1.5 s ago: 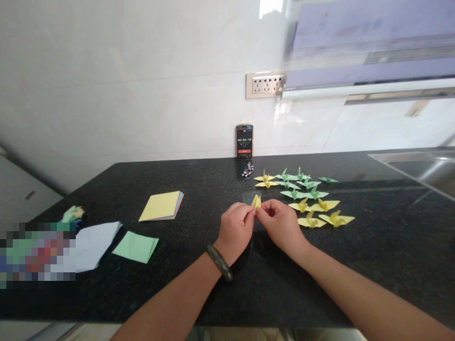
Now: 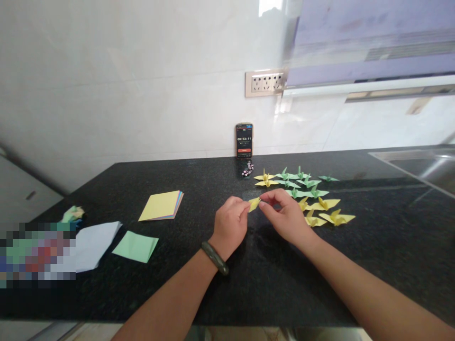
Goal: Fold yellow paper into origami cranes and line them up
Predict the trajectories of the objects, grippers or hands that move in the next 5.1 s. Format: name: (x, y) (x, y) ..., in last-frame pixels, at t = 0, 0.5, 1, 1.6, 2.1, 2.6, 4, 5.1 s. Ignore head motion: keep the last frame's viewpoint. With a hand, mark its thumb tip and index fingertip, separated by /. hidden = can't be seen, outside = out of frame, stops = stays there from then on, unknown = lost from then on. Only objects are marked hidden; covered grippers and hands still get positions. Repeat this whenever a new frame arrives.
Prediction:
yellow origami crane: (254, 204) (257, 204) (257, 206) (252, 200) (252, 201) (251, 201) (253, 212) (254, 215)
left hand: (246, 207)/(252, 208) (252, 209)/(255, 212) (250, 210)/(254, 213) (255, 207)/(253, 206) (256, 207)/(257, 206) (256, 207)/(257, 210) (261, 210)/(259, 216) (258, 207)/(253, 225)
right hand: (263, 203)/(262, 201) (259, 206)/(261, 210) (269, 200)/(264, 206) (256, 210)/(257, 210) (259, 209)/(255, 213) (258, 209)/(254, 214) (256, 207)/(258, 210) (257, 213)/(257, 216)

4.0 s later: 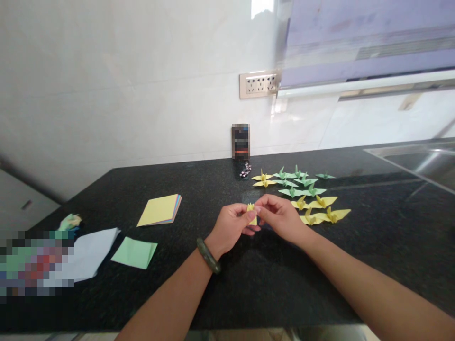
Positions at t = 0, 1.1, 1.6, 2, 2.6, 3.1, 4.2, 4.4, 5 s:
yellow origami crane: (252, 213) (252, 215) (253, 216) (253, 216) (252, 214) (253, 207) (255, 206) (258, 206) (249, 205)
left hand: (259, 210)/(258, 216) (256, 207)/(253, 226) (255, 209)/(253, 226) (259, 213)/(252, 220) (257, 213)/(253, 217) (259, 211)/(256, 213) (257, 210)/(257, 222) (259, 210)/(259, 218) (246, 200)/(247, 209)

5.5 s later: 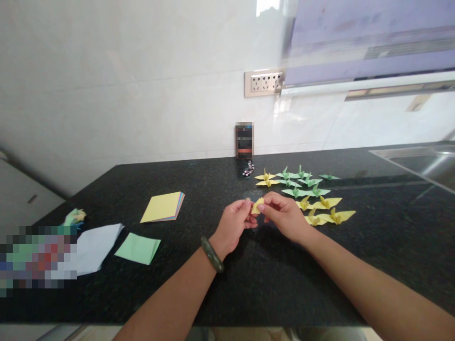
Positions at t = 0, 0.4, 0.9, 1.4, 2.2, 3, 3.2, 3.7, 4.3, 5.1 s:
left hand: (254, 201)/(256, 209) (261, 208)/(256, 205) (260, 210)/(256, 206) (257, 209)/(257, 204) (258, 208)/(253, 206) (259, 207)/(260, 208) (254, 206)/(258, 208) (258, 211)/(261, 215) (258, 211)/(258, 216) (259, 208)/(257, 209)
right hand: (259, 206)/(260, 212) (257, 206)/(263, 204) (259, 208)/(261, 210) (264, 210)/(259, 211) (257, 209)/(259, 211) (260, 210)/(255, 212) (259, 205)/(259, 205) (258, 208)/(260, 209) (262, 214)/(254, 215) (257, 206)/(260, 208)

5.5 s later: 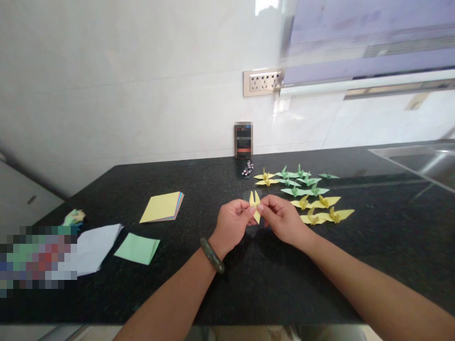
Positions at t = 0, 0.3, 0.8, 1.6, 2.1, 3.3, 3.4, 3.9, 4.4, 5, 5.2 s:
yellow origami crane: (255, 207) (251, 212) (250, 216) (251, 219) (250, 208) (250, 214) (250, 214) (249, 212) (246, 206) (251, 215) (255, 204)
left hand: (258, 207)/(256, 213) (256, 202)/(257, 202) (251, 200)/(255, 213) (256, 204)/(258, 220) (260, 208)/(258, 215) (257, 206)/(256, 212) (258, 206)/(256, 212) (257, 206)/(256, 212) (254, 205)/(251, 212) (254, 203)/(260, 203) (255, 203)/(253, 200)
right hand: (258, 207)/(261, 214) (253, 212)/(259, 221) (254, 208)/(256, 206) (257, 212)/(253, 207) (260, 210)/(260, 212) (260, 211)/(255, 211) (260, 212)/(255, 212) (260, 212)/(257, 214) (263, 213)/(259, 214) (257, 210)/(261, 217) (263, 202)/(266, 212)

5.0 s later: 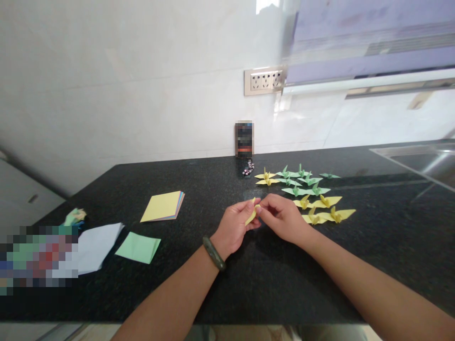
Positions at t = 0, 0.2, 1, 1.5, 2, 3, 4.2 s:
yellow origami crane: (252, 214) (256, 204) (257, 207) (258, 201) (258, 200) (259, 200) (258, 204)
left hand: (255, 202)/(261, 202) (256, 203)/(254, 199) (256, 207)/(252, 213) (248, 200)/(257, 208) (247, 199)/(259, 208) (249, 200)/(259, 208) (255, 205)/(254, 212)
right hand: (258, 209)/(262, 217) (264, 201)/(267, 212) (260, 202)/(266, 213) (263, 200)/(265, 211) (263, 198)/(266, 206) (265, 197)/(268, 207) (264, 197)/(273, 212)

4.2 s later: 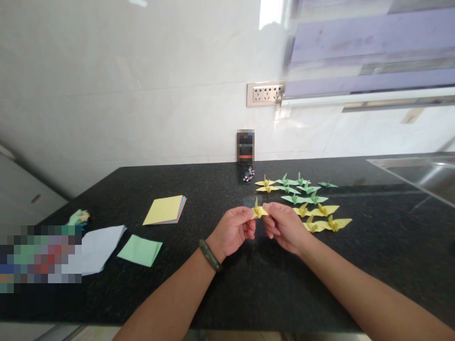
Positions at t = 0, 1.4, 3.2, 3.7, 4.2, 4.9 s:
yellow origami crane: (258, 210) (261, 205) hidden (269, 196) stops

